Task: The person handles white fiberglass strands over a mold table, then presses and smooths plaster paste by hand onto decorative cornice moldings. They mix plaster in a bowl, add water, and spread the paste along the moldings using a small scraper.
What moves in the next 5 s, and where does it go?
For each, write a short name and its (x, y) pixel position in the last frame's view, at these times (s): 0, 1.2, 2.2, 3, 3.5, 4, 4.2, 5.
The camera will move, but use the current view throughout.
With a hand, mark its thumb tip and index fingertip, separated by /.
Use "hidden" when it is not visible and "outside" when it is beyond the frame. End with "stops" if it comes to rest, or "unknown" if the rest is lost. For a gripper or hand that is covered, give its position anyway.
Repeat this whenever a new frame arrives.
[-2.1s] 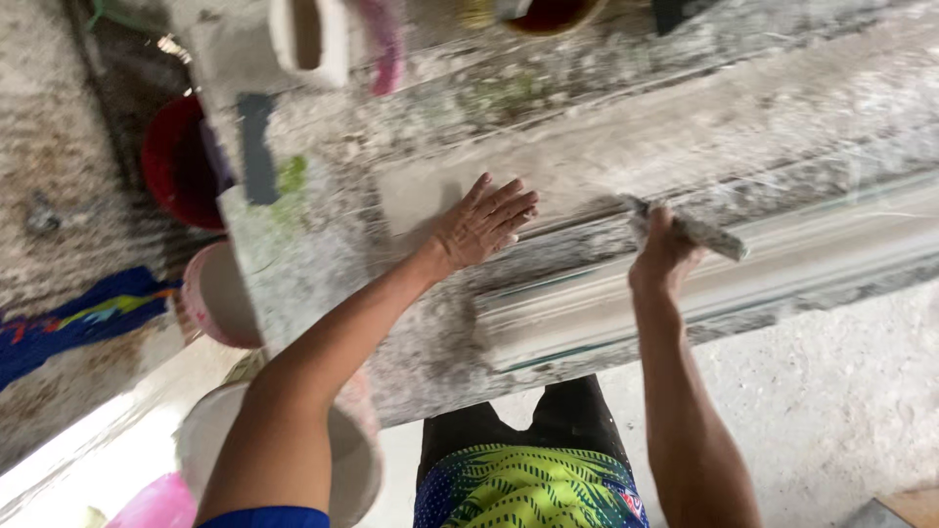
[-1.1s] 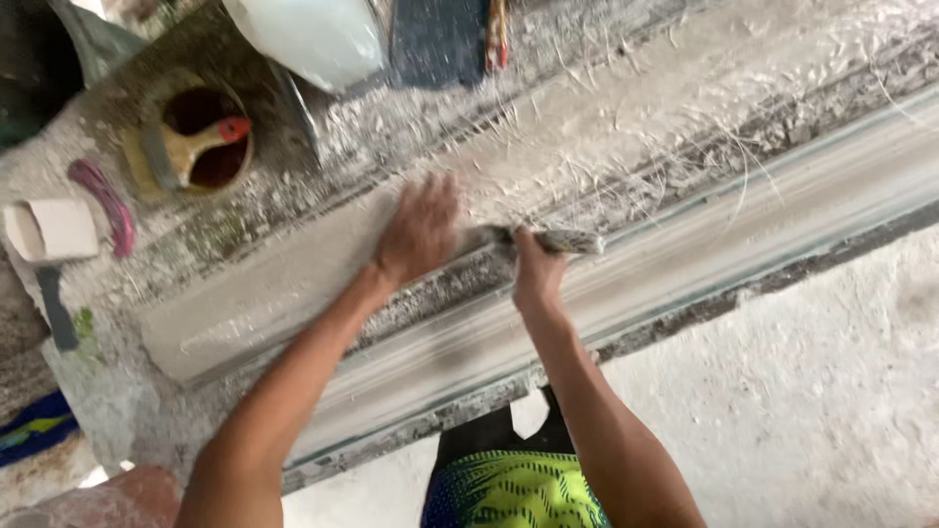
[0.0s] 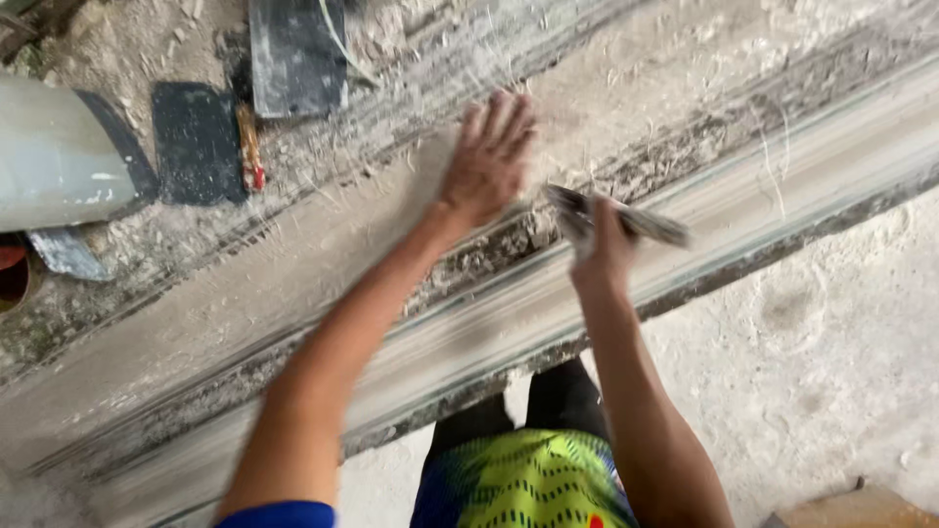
small plaster-coated scraper: (619, 216) (840, 151) outside outside outside outside outside outside
left hand: (525, 175)/(537, 131) (746, 80)/(718, 85) (902, 17)/(876, 24) (900, 13)/(882, 17) outside outside outside outside
right hand: (600, 198)/(602, 201) (823, 132)/(808, 137) outside outside outside outside outside outside

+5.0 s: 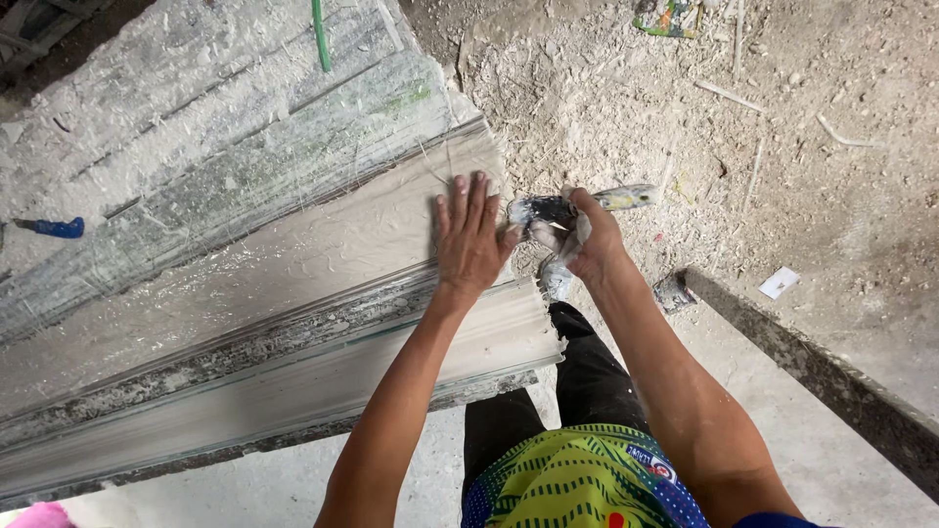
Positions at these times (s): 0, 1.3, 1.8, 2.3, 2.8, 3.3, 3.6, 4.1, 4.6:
small plaster-coated scraper: (582, 204) (557, 133) (493, 42) (394, 60) (463, 51) (431, 66) (352, 66) (419, 78) (237, 149)
left hand: (510, 221)/(483, 178) (467, 146)/(440, 117) (536, 179)/(523, 156) (524, 136)/(495, 120) (461, 176)/(425, 152) (526, 175)/(510, 148) (483, 146)/(455, 130) (404, 214)/(376, 203) (388, 188)/(372, 168)
right hand: (577, 190)/(560, 194) (539, 118)/(524, 124) (474, 79)/(482, 84) (386, 107)/(400, 113) (465, 92)/(484, 90) (440, 107)/(456, 106) (343, 112)/(356, 110) (434, 114)/(449, 108) (240, 177)/(247, 156)

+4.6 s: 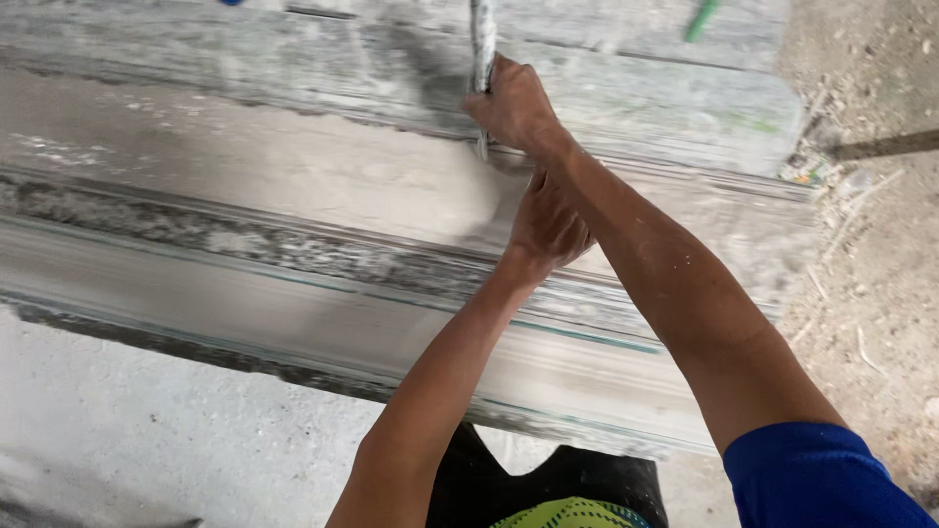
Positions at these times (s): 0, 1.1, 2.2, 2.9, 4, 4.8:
small plaster-coated scraper: (483, 70) outside outside outside outside outside
left hand: (603, 208)/(595, 178) (68, 88)/(43, 40) outside outside outside outside
right hand: (465, 100)/(480, 83) outside outside outside outside outside

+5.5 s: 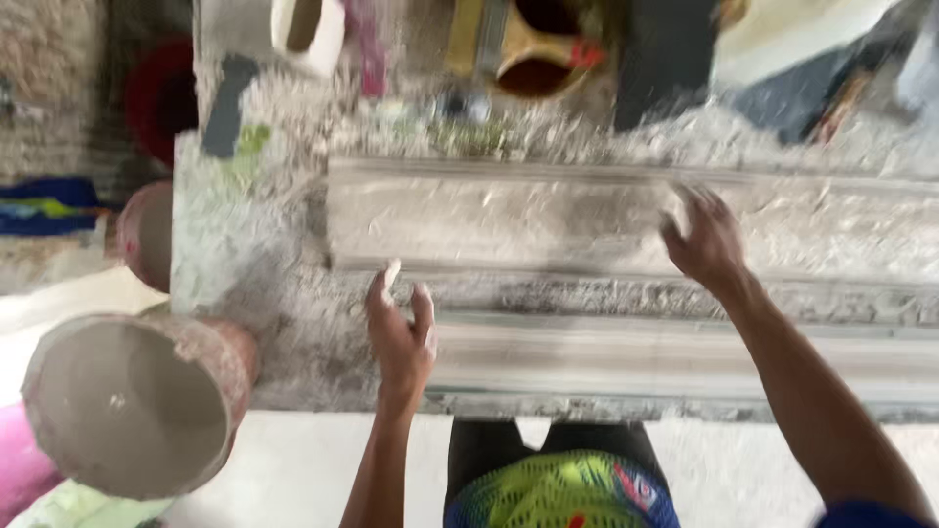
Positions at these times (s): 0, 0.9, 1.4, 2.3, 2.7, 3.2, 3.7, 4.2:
left hand: (418, 290)/(393, 268) (342, 333)/(313, 319) (377, 295)/(343, 276) (373, 347)/(345, 328) (503, 382)/(474, 369) (745, 413)/(720, 394) (834, 453)/(806, 440) outside
right hand: (664, 213)/(670, 191) (410, 260)/(404, 239) (388, 228)/(362, 214) (478, 173)/(478, 160) (655, 165)/(659, 155) (878, 164)/(879, 154) outside outside

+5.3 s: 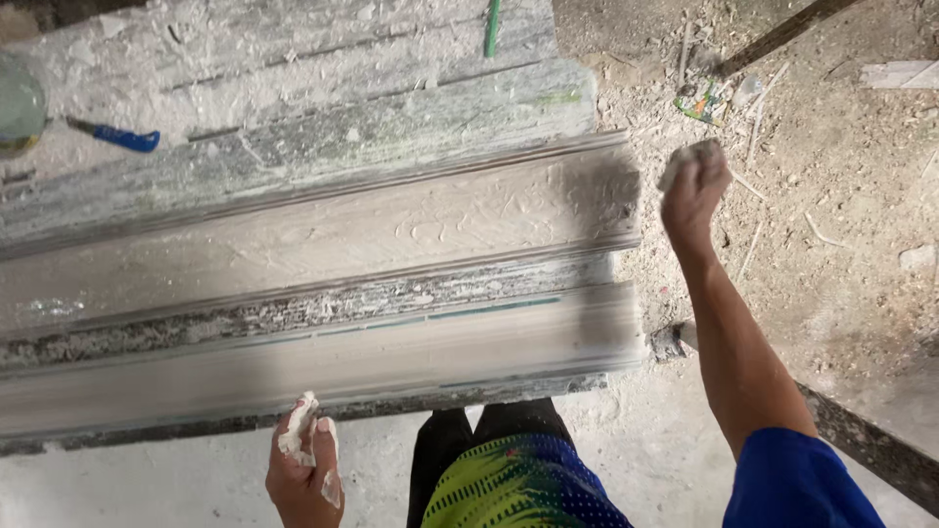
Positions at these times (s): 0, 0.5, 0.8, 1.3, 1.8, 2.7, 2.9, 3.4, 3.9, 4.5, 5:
left hand: (322, 426)/(305, 405) (325, 440)/(307, 420) (341, 428)/(320, 407) (276, 417)/(277, 392) (111, 381)/(80, 372) outside outside outside outside outside outside
right hand: (672, 143)/(674, 155) (607, 244)/(628, 196) (586, 198)/(601, 152) (441, 71)/(447, 83) (97, 289)/(95, 292) outside outside outside outside outside outside

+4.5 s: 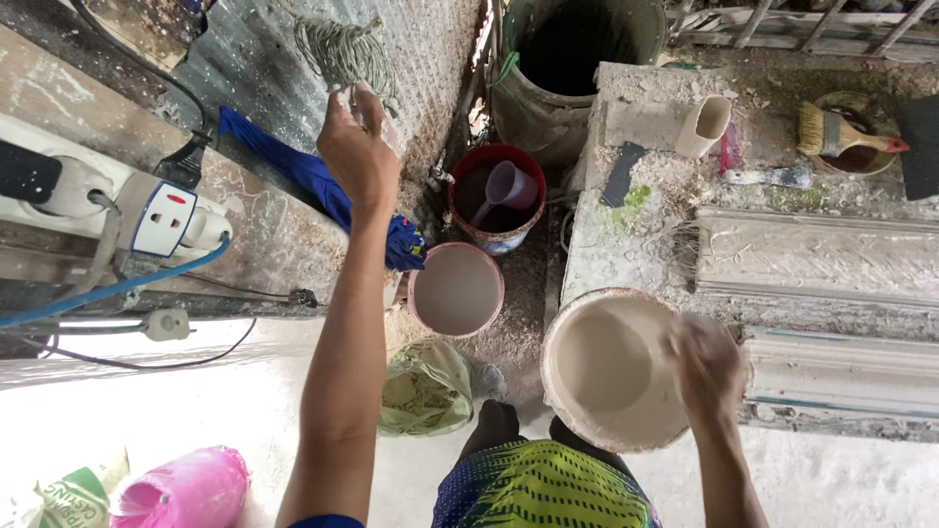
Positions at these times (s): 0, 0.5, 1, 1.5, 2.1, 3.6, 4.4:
short piece of grey-green twine: hidden (389, 87) (384, 43) (405, 26) (397, 10) (662, 288) (642, 275)
left hand: (363, 88)/(366, 96) (374, 84)/(372, 110) (371, 54)/(350, 47) (355, 55)/(345, 63) (371, 59)/(371, 48) (651, 299)/(639, 285) (642, 274)/(636, 274)
right hand: (671, 322)/(669, 332) (393, 64)/(409, 80) (391, 45)/(416, 47) (433, 20)/(425, 27) (438, 15)/(433, 19) (673, 306)/(665, 293) (639, 276)/(638, 237)

